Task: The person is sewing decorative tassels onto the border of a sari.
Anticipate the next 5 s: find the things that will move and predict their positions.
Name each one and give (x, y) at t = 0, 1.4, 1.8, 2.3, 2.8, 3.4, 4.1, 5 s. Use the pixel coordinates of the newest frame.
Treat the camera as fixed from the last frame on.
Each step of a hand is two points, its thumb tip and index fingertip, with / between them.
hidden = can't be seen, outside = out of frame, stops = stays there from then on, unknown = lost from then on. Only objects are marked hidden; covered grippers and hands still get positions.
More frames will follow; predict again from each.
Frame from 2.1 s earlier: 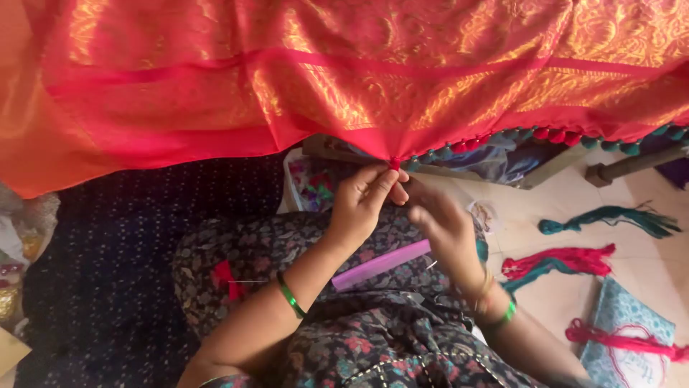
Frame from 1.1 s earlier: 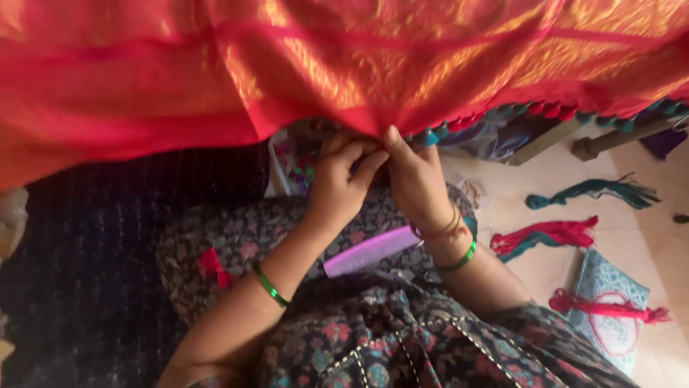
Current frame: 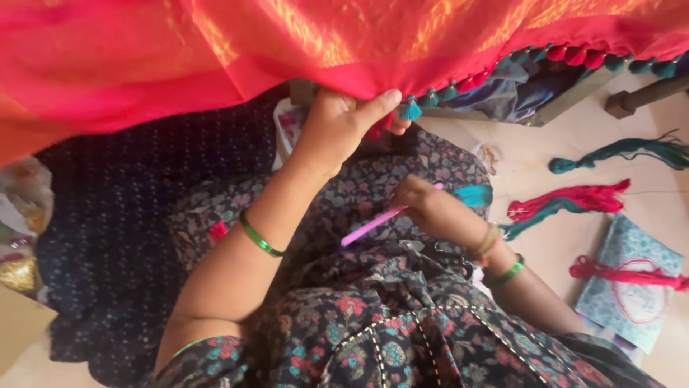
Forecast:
red and gold silk sari: (318, 43) (327, 19) (330, 19) (339, 19) (359, 21) (342, 19) (346, 21) (342, 11)
pink plastic comb: (388, 216) (540, 107) (529, 113) (413, 240) (398, 240) stops
red thread tassel: (379, 127) (382, 147) (395, 162) (401, 139) (418, 137) (415, 129) (416, 164) (407, 137)
left hand: (393, 97)/(399, 93) (397, 103)/(398, 106) (407, 102)/(403, 90) (406, 117)/(412, 125) (416, 145)/(415, 140) (418, 136)/(414, 128) (420, 125)/(427, 139) (411, 113)/(410, 131)
right hand: (401, 219)/(390, 209) (470, 135)/(452, 108) (470, 137)/(457, 118) (419, 248)/(397, 232) (430, 105)/(418, 102) (430, 116)/(417, 101) (428, 143)/(419, 151) (511, 86)/(504, 81)

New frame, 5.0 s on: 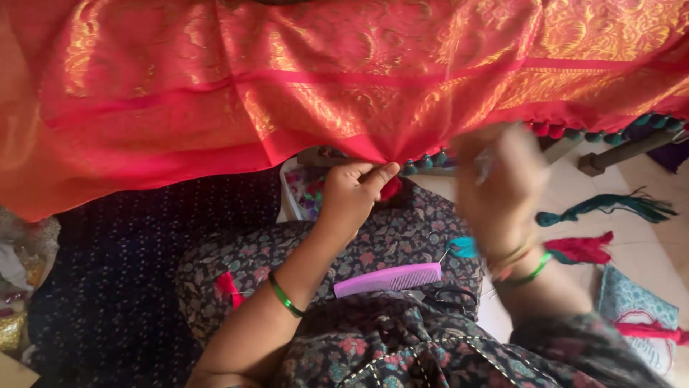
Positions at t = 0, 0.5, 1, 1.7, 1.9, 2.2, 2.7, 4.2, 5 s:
red and gold silk sari: (334, 84) (329, 81) (329, 89) (320, 99) (319, 101) (319, 103) (320, 104) (308, 94) (290, 99)
red thread tassel: (391, 186) (381, 185) (384, 181) (389, 175) (385, 173) (384, 171) (380, 174) hidden (356, 154)
thin gold thread: hidden (402, 191) (398, 195) (394, 199) (402, 197) (398, 196) (389, 203) hidden hidden
left hand: (393, 166)/(393, 181) (374, 158)/(379, 161) (384, 167)/(393, 174) (382, 157)/(389, 163) (377, 154)/(384, 164) (376, 153)/(383, 163) (383, 157)/(381, 173) (368, 168)/(374, 169) (348, 165)/(350, 150)
right hand: (473, 148)/(466, 144) (521, 193)/(509, 196) (387, 212)/(374, 168) (398, 216)/(406, 183) (421, 211)/(423, 188) (423, 208)/(426, 176) (449, 208)/(451, 190) (353, 174)/(295, 151) (339, 142)/(297, 113)

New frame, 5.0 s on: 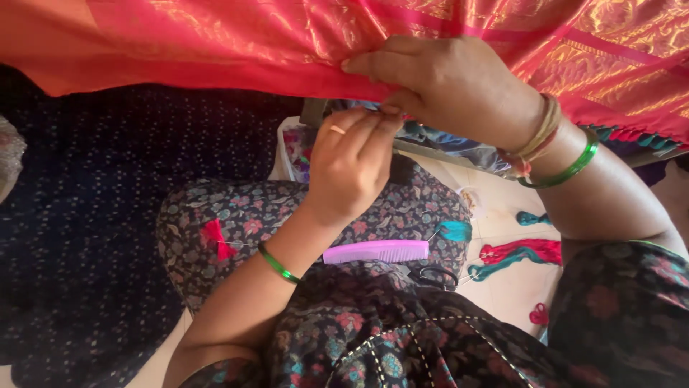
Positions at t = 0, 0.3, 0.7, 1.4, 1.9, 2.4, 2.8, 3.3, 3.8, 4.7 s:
red and gold silk sari: (344, 41) (351, 46) (361, 54) (372, 45) (373, 51) (379, 49) (381, 40) (381, 52) (384, 53) (385, 47)
red thread tassel: (403, 116) (389, 158) (386, 163) (411, 120) (393, 158) (373, 140) (392, 149) (416, 160) (412, 163) (417, 152)
thin gold thread: hidden (388, 166) (412, 142) hidden hidden hidden hidden (433, 143) (419, 134) (412, 135)
left hand: (390, 128)/(399, 111) (402, 135)/(400, 137) (395, 140)/(396, 133) (407, 124)/(405, 116) (401, 139)/(403, 132) (398, 132)/(392, 129) (404, 127)/(409, 120) (421, 145)/(417, 137) (419, 141)/(402, 128) (394, 114)/(386, 104)
right hand: (385, 101)/(350, 58) (424, 95)/(445, 79) (436, 151)/(426, 136) (414, 107)/(412, 97) (436, 141)/(428, 132) (422, 127)/(405, 113) (414, 113)/(406, 103) (445, 135)/(446, 129) (430, 136)/(427, 136) (429, 134)/(430, 133)

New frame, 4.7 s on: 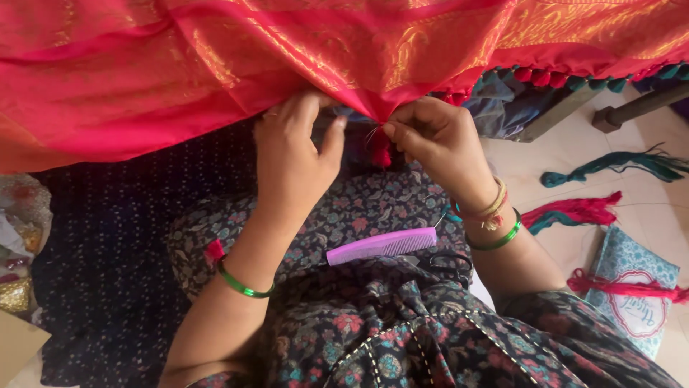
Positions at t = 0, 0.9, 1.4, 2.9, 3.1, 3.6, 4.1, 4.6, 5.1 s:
red and gold silk sari: (323, 48) (311, 57) (303, 58) (285, 66) (289, 67) (297, 64) stops
red thread tassel: (380, 149) (363, 151) (357, 140) hidden hidden (349, 143) (349, 167) (347, 159) (341, 165)
thin gold thread: (372, 133) (364, 126) (365, 132) hidden hidden (365, 140) (363, 139) stops
left hand: (342, 118)/(333, 108) (347, 124)/(336, 124) (363, 149)/(357, 150) (357, 144)/(352, 144) (362, 148)/(356, 146) (366, 154)/(360, 153) (339, 142)/(353, 110) (351, 141)/(341, 140) (344, 134)/(338, 135)
right hand: (389, 129)/(391, 127) (378, 129)/(383, 125) (381, 127)/(391, 122) (373, 136)/(365, 129) (370, 147)/(367, 134) (383, 127)/(391, 122) (381, 142)/(379, 135) (388, 136)/(377, 130) (395, 141)/(375, 135)

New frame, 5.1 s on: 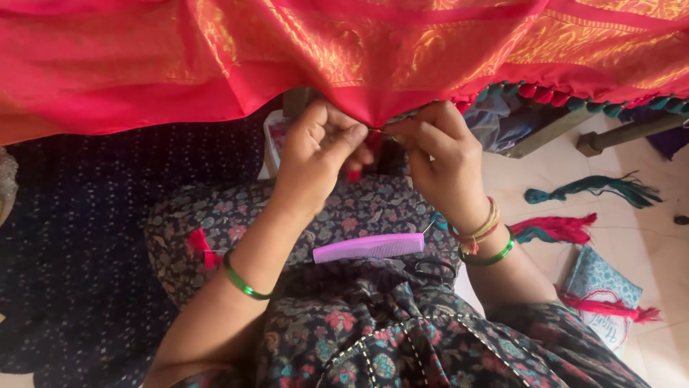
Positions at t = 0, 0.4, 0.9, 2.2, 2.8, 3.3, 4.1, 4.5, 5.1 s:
red and gold silk sari: (323, 48) (322, 50) (316, 52) (327, 50) (327, 50) (327, 50) (327, 50) (327, 50) (290, 39)
black-handled scissors: (416, 266) (416, 266) (416, 266) (416, 266) (416, 266) (416, 266) (392, 253) (442, 272) (415, 167)
red thread tassel: (365, 153) (365, 156) (365, 161) (373, 149) (373, 149) (373, 149) (350, 131) (342, 94) (340, 94)
thin gold thread: (376, 130) (388, 131) hidden (393, 139) (378, 124) (363, 122) (353, 125) (342, 91) (338, 106)
left hand: (361, 126)/(355, 126) (381, 135)/(380, 123) (367, 134)/(366, 136) (382, 142)/(376, 136) (363, 122)/(367, 117) (351, 118)/(342, 119) (346, 112)/(337, 121) (339, 99)/(335, 103) (329, 105)/(325, 107)
right hand: (411, 138)/(394, 129) (403, 143)/(397, 135) (387, 129)/(386, 119) (414, 135)/(420, 121) (406, 128)/(409, 128) (394, 129)/(398, 131) (431, 266)/(422, 257) (469, 293)/(451, 274) (448, 220)/(452, 221)

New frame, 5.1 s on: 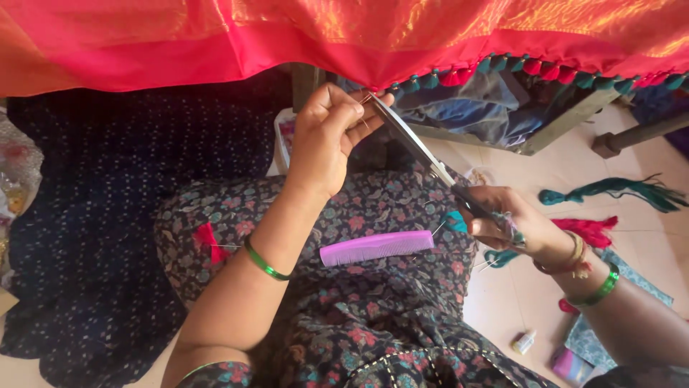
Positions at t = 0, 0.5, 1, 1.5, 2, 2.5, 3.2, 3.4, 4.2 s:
red and gold silk sari: (323, 34) (321, 37) (316, 32) (315, 34) (327, 34) (336, 32) (340, 41) stops
black-handled scissors: (439, 172) (435, 170) (458, 158) (450, 139) (502, 139) (460, 115) (432, 204) (399, 263) (439, 265)
red thread tassel: (372, 95) (366, 109) (360, 110) (360, 109) (370, 106) (372, 109) (379, 75) stops
left hand: (355, 105)/(350, 107) (347, 109)/(345, 111) (357, 89)/(360, 93) (353, 96)/(353, 96) (382, 85)/(387, 87) (374, 99)/(387, 100) (336, 145)/(345, 146) (317, 149)/(331, 149) (401, 126)/(398, 98)
right hand: (471, 228)/(473, 228) (461, 229)/(468, 227) (481, 221)/(498, 213) (471, 199)/(490, 178) (526, 205)/(547, 167) (492, 175)/(519, 141) (473, 232)/(479, 215) (440, 280)/(425, 263) (430, 132)/(428, 128)

